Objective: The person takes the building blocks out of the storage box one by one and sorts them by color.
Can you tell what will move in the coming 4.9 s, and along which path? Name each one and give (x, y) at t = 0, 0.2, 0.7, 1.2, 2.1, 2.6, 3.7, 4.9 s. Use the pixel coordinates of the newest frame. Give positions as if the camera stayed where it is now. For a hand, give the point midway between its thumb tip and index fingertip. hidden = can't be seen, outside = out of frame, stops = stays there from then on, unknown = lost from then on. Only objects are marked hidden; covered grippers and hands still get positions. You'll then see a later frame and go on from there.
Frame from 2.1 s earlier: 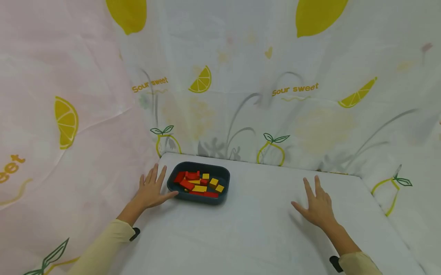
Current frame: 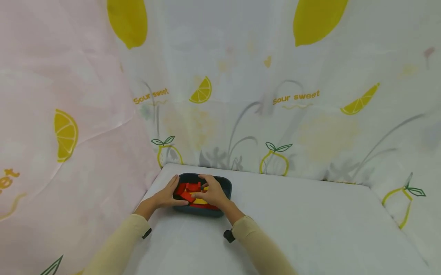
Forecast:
red arch block: (194, 187) (194, 187) (194, 187) (193, 186) (210, 167) (223, 165) (245, 182) (239, 192)
right hand: (190, 185) (192, 186) (192, 188) (192, 188) (202, 168) (216, 166) (238, 184) (236, 195)

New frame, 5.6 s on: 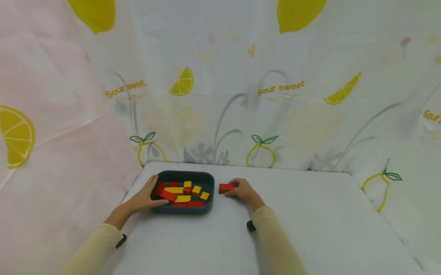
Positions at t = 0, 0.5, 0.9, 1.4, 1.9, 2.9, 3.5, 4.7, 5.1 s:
right hand: (223, 191) (223, 190) (223, 190) (222, 191) (222, 190) (218, 172) (186, 178) (163, 196) (164, 200)

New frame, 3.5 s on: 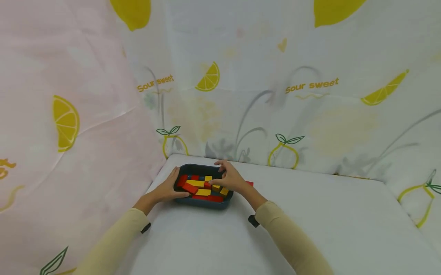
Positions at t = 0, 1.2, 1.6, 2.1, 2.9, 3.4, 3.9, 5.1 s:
red rectangular block: (190, 188) (190, 188) (190, 189) (190, 189) (191, 190) (193, 185) (194, 185) (201, 178)
right hand: (207, 173) (184, 189) (185, 193) (186, 192) (187, 192) (190, 187) (189, 186) (196, 179)

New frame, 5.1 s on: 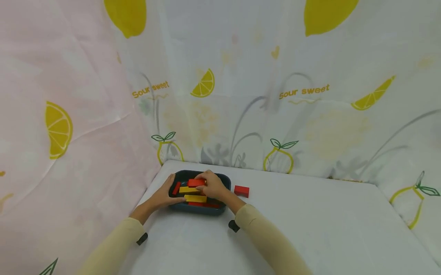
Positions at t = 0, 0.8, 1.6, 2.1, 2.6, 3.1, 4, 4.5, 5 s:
red rectangular block: (196, 183) (241, 174) (260, 184) (258, 191) stops
right hand: (191, 184) (237, 177) (256, 187) (255, 195) (253, 197) stops

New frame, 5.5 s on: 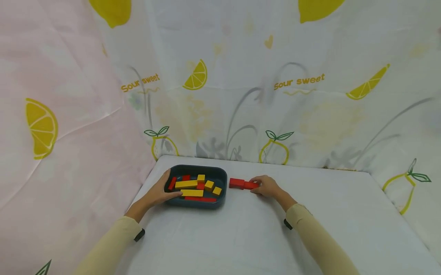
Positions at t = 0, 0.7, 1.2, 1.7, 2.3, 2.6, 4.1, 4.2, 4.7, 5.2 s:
right hand: (247, 188) (247, 188) (246, 188) (247, 186) (253, 176) (243, 174) (178, 176) (176, 176) (169, 180) (168, 189)

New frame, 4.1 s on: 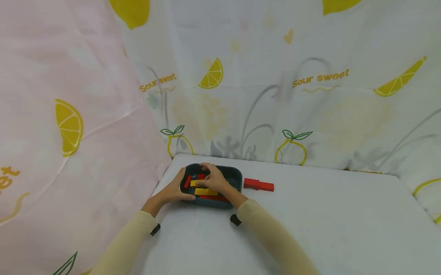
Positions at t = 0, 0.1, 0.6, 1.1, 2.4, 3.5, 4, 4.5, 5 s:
red rectangular block: (188, 181) (188, 181) (188, 181) (188, 186) (191, 177) (189, 175) (191, 175) (195, 175) (203, 170)
right hand: (193, 174) (191, 174) (184, 178) (183, 187) (188, 181) (183, 176) (185, 176) (189, 176) (197, 173)

